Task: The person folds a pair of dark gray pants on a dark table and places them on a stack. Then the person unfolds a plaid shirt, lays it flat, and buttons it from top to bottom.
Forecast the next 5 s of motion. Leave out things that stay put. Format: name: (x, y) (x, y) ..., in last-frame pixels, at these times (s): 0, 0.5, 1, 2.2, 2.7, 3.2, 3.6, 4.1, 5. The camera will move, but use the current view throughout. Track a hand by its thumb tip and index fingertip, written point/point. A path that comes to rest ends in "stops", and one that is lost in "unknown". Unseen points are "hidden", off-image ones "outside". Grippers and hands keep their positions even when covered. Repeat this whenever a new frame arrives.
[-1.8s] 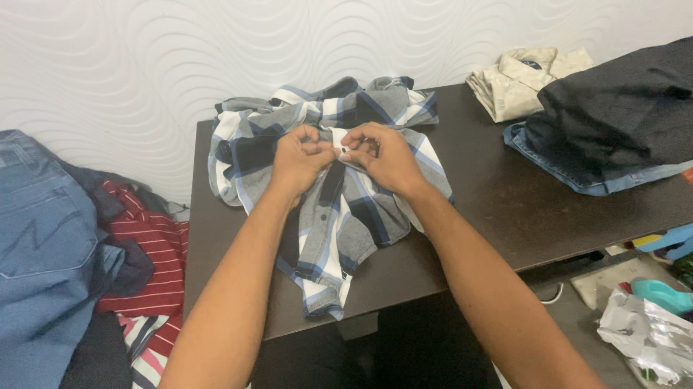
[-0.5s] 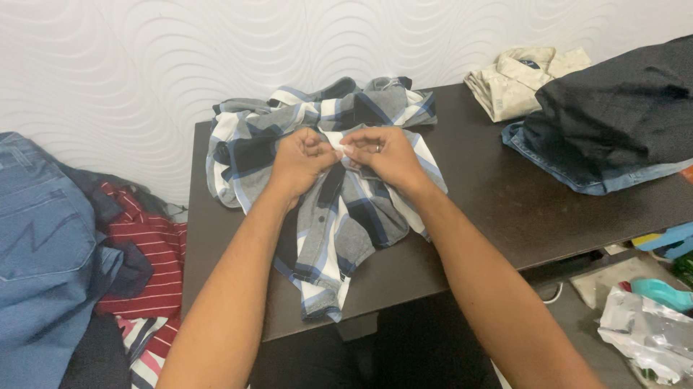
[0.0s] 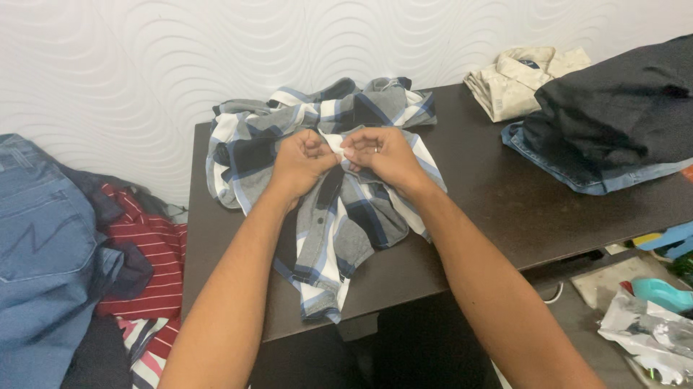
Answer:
gray, blue and white plaid shirt: (330, 180) (330, 180) (328, 179) (324, 176) (325, 172) (322, 164) (320, 161) (322, 161) (329, 161)
left hand: (337, 157)/(323, 152) (338, 154)/(322, 146) (337, 152)/(316, 143) (314, 146)/(305, 140) (310, 172)/(317, 143) (289, 174)/(307, 150) (287, 165)/(297, 148) (299, 170)/(300, 147) (329, 178)/(308, 180)
right hand: (346, 153)/(343, 149) (345, 150)/(350, 152) (343, 153)/(354, 153) (332, 175)/(329, 155) (339, 168)/(331, 152) (349, 161)/(337, 144) (368, 166)/(344, 141) (355, 170)/(349, 137) (358, 151)/(367, 144)

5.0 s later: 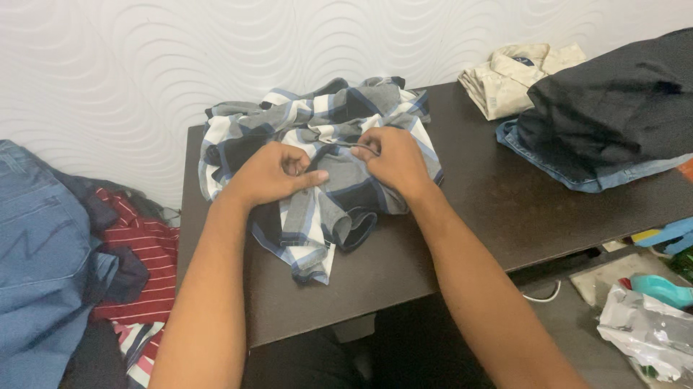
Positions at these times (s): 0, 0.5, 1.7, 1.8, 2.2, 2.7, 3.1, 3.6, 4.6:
gray, blue and white plaid shirt: (325, 162) (330, 154) (340, 166) (342, 170) (337, 176) (333, 175) (333, 177) stops
left hand: (324, 179)/(304, 181) (335, 189)/(335, 182) (336, 171)/(331, 166) (338, 171)/(332, 166) (340, 167)/(333, 162) (340, 162)/(330, 156) (338, 161)/(328, 157) (337, 162)/(320, 161) (338, 169)/(319, 165)
right hand: (353, 151)/(363, 144) (347, 146)/(353, 148) (347, 149)/(344, 134) (347, 150)/(344, 135) (346, 153)/(344, 137) (344, 152)/(343, 137) (352, 158)/(340, 138) (343, 164)/(337, 141) (337, 171)/(336, 147)

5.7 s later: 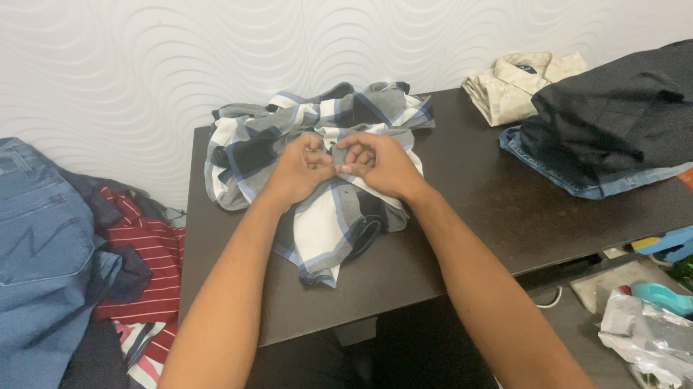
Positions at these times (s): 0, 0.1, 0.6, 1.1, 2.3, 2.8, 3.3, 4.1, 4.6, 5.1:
gray, blue and white plaid shirt: (334, 183) (334, 183) (334, 183) (334, 183) (322, 167) (349, 161) (344, 168) (331, 185) (337, 176) (341, 179)
left hand: (336, 169)/(320, 155) (335, 169)/(321, 153) (337, 171)/(322, 154) (338, 170)/(321, 156) (305, 148)/(291, 130) (332, 148)/(308, 151) (320, 150)/(305, 139) (304, 182)/(254, 193) (296, 148)/(290, 129) (281, 146)/(250, 124)
right hand: (342, 172)/(338, 150) (339, 174)/(336, 151) (338, 174)/(337, 154) (342, 172)/(337, 156) (340, 194)/(333, 152) (396, 154)/(393, 145) (353, 151)/(379, 117) (373, 167)/(376, 111) (389, 125)/(399, 101) (401, 114)/(414, 88)

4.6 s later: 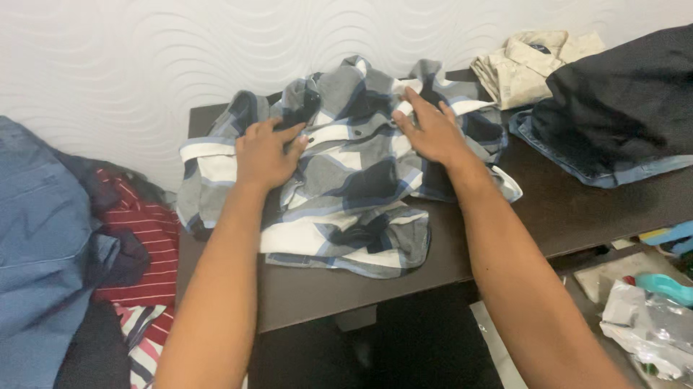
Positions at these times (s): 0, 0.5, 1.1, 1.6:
gray, blue and white plaid shirt: (344, 168) (349, 171) (359, 189) (353, 181)
left hand: (303, 138)/(297, 119) (288, 136)/(256, 113) (302, 143)/(277, 118) (248, 110)/(229, 95)
right hand: (399, 115)/(409, 90) (411, 103)/(425, 77) (421, 122)/(427, 87) (439, 98)/(439, 88)

